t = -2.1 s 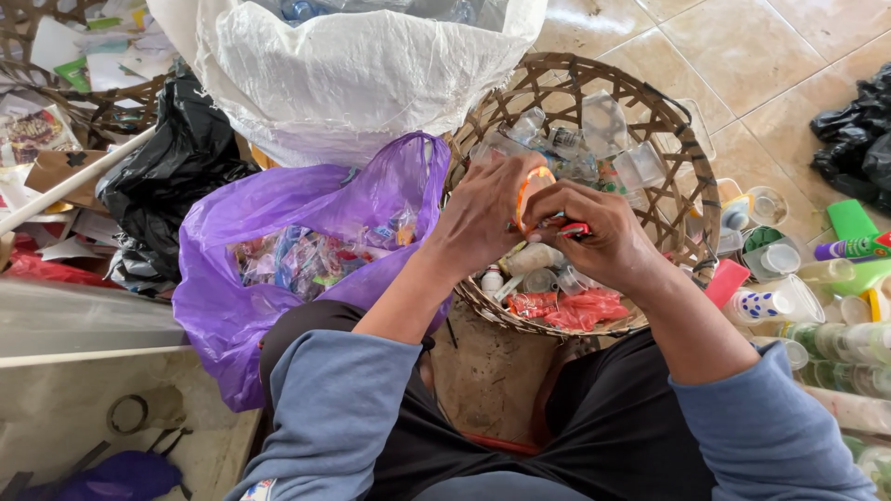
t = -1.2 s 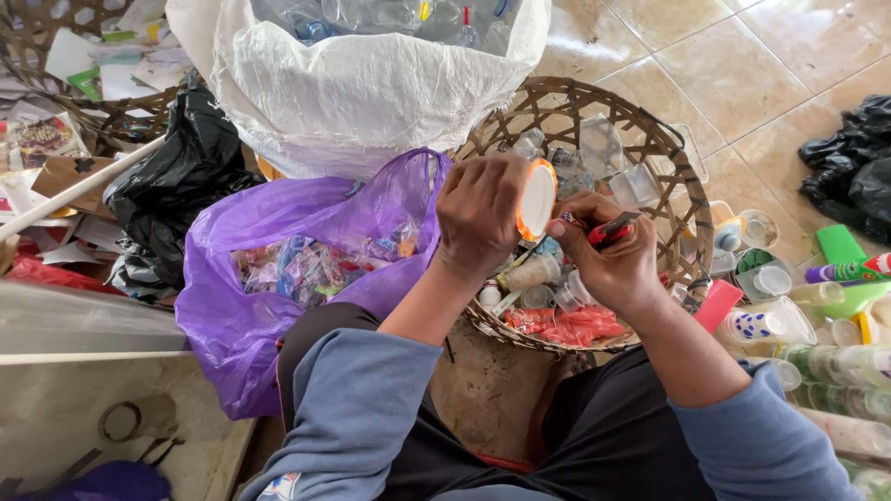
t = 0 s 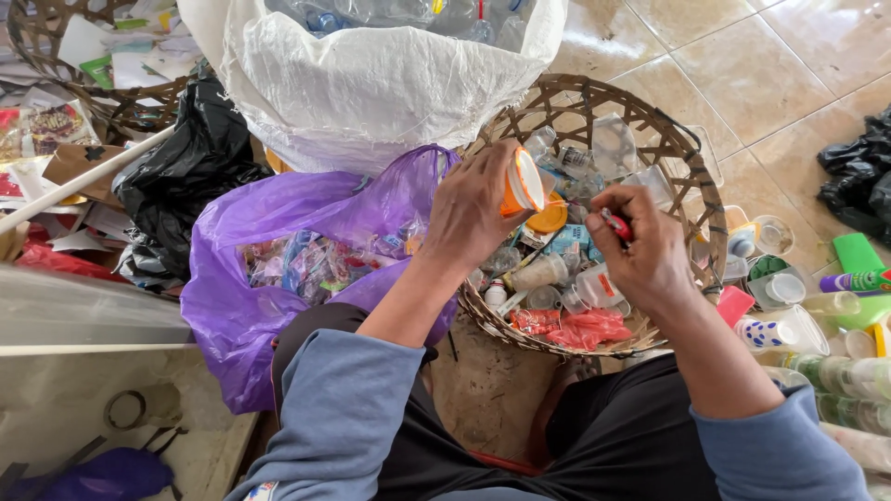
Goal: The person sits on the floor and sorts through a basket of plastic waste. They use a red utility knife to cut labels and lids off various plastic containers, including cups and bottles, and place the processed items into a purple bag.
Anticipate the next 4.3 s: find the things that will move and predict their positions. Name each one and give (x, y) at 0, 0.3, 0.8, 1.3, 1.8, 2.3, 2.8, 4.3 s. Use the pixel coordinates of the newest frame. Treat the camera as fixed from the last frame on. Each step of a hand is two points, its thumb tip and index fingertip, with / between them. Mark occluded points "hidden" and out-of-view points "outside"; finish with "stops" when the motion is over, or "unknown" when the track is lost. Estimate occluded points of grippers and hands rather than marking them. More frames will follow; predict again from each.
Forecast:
orange printed plastic cup: (521, 185) (530, 188) (538, 190) (532, 190) (553, 224) (557, 245) (501, 188) (508, 245)
red utility knife: (610, 221) (582, 229) (585, 224) (645, 210) (629, 229) (623, 289) (648, 299) hidden
left hand: (531, 207)/(519, 147) (552, 212)/(529, 160) (550, 210)/(535, 164) (550, 216)/(528, 175) (586, 252)/(567, 202) (570, 257)/(577, 240) (482, 155)/(499, 159) (521, 309)/(534, 229)
right hand: (591, 216)/(597, 204) (562, 225)/(566, 219) (571, 220)/(586, 224) (607, 195)/(602, 181) (578, 238)/(583, 235) (580, 275)/(582, 269) (602, 276)/(599, 272) (497, 221)/(501, 194)

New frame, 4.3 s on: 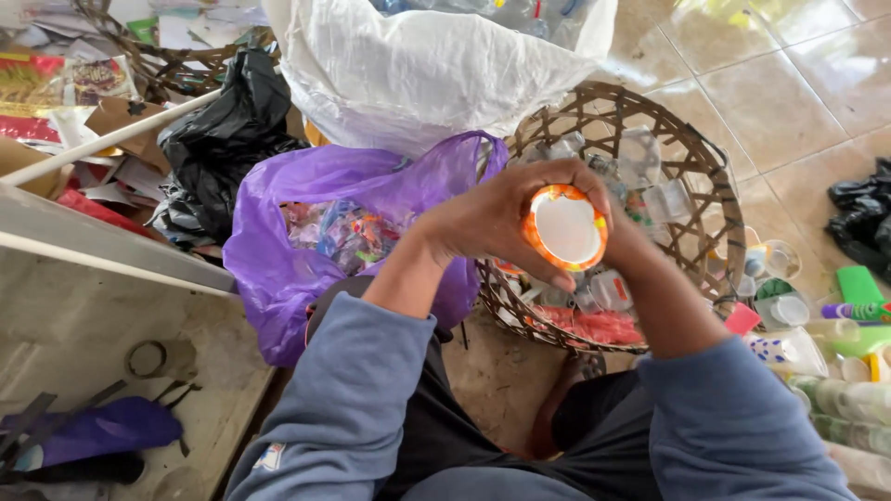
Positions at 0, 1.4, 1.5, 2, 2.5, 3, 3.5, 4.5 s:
orange printed plastic cup: (564, 227) (616, 233) (622, 232) (606, 213) (591, 204) (588, 217) (591, 210) (543, 191)
red utility knife: hidden (670, 222) (681, 206) (719, 197) (668, 217) (626, 210) (631, 193) hidden
left hand: (567, 292)/(594, 213) (623, 264)/(628, 209) (623, 261)/(632, 208) (613, 239)/(618, 184) (595, 226)/(604, 181) (586, 232)/(614, 182) (614, 227)/(594, 168) (548, 192)/(541, 149)
right hand: (536, 211)/(542, 185) (650, 202)/(649, 206) (655, 198)/(654, 207) (685, 183)/(684, 190) (613, 208)/(629, 195) (605, 195)/(605, 195) (602, 181)/(595, 180) (435, 227)/(439, 205)

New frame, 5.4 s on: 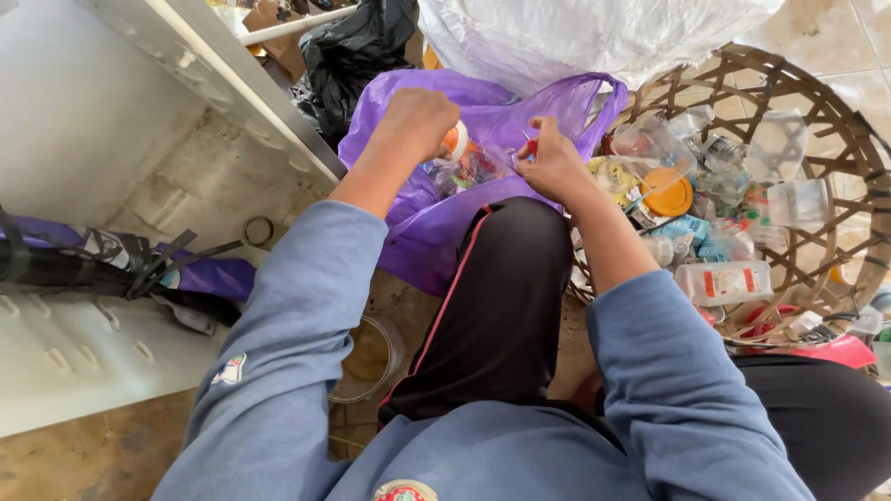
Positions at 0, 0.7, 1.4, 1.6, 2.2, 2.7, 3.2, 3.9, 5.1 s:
orange printed plastic cup: (452, 141) (568, 184) (635, 220) (639, 229) (638, 232) (645, 238) (652, 242) (662, 243) (714, 204)
red utility knife: (530, 147) (668, 206) (715, 242) (726, 218) (716, 257) (713, 259) (705, 277) (748, 268) (753, 273)
left hand: (435, 151)/(435, 127) (592, 186)/(583, 146) (654, 242)/(660, 195) (656, 255)/(660, 201) (648, 245)/(664, 201) (649, 256)/(672, 210) (649, 249)/(672, 211) (677, 282)/(685, 217) (731, 240)/(743, 168)
right hand: (523, 164)/(535, 124) (655, 207)/(668, 179) (716, 227)/(730, 240) (728, 220)/(734, 229) (716, 260)/(715, 258) (727, 253)/(728, 254) (720, 271)/(716, 254) (736, 264)/(728, 248) (750, 280)/(750, 264)

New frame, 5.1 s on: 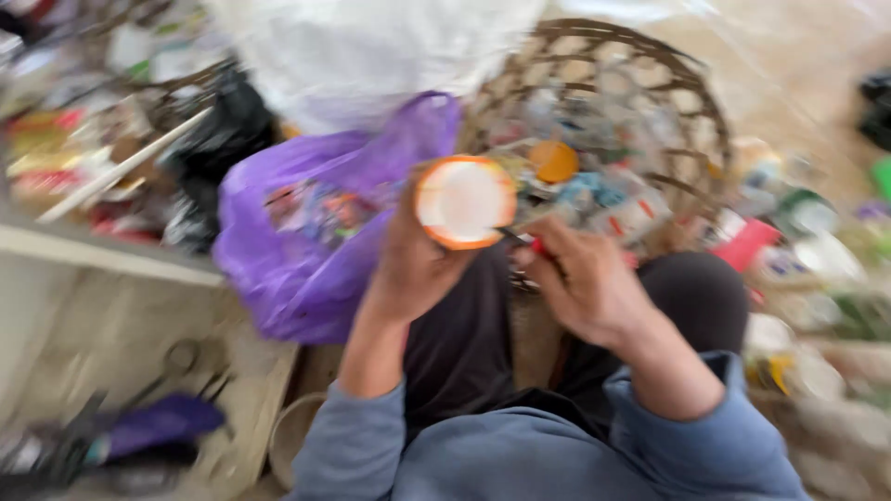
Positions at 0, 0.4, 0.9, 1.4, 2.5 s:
orange printed plastic cup: (464, 202) (554, 222) (797, 328) outside outside
red utility knife: (530, 242) (633, 252) (887, 441) outside outside
left hand: (496, 224)/(465, 165) (569, 268)/(573, 119) (532, 186)/(530, 134) (519, 165)/(520, 139) (500, 163)/(507, 134)
right hand: (529, 249)/(527, 235) (583, 276)/(594, 207) (769, 393)/(872, 379) outside outside

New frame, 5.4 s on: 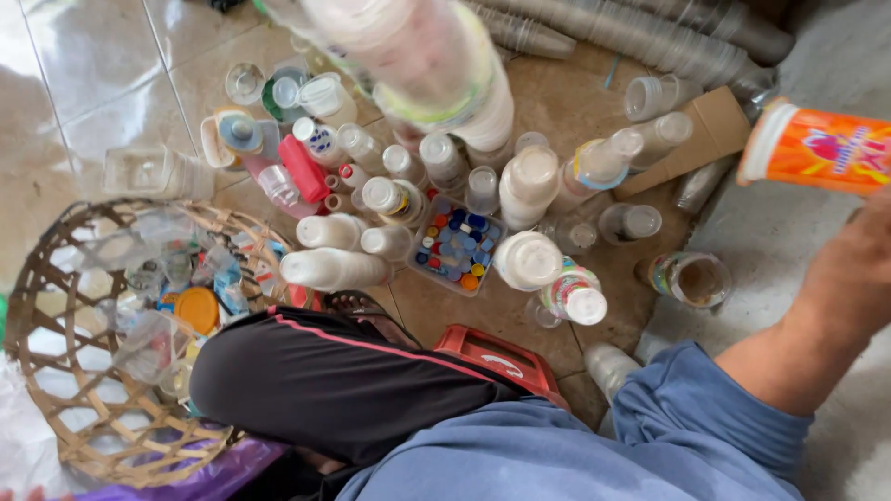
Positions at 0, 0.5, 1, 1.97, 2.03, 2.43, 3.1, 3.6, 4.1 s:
orange printed plastic cup: (824, 149) (659, 140) (488, 131) (283, 172) (275, 171) (367, 199) (681, 253) (584, 282) (578, 289)
red utility knife: hidden hidden (588, 171) (332, 197) (326, 195) (448, 246) (787, 235) (640, 250) (656, 251)

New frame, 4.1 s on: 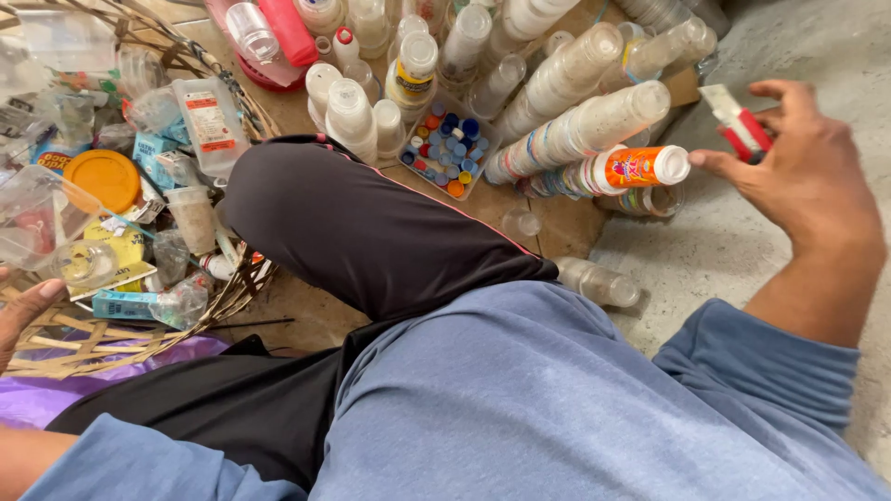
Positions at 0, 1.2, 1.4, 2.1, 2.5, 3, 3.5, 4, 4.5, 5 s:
red utility knife: (739, 127) (183, 138) (197, 175) outside outside outside outside outside outside outside
stained translucent plastic cup: (192, 218) (192, 218) (192, 218) outside outside outside outside outside stops
left hand: (54, 290)/(31, 276) (61, 403)/outside (74, 387)/outside (85, 293)/outside outside outside outside outside outside outside
right hand: (694, 165)/(764, 88) (199, 149)/(203, 138) (215, 192)/(219, 176) outside outside outside outside outside outside outside

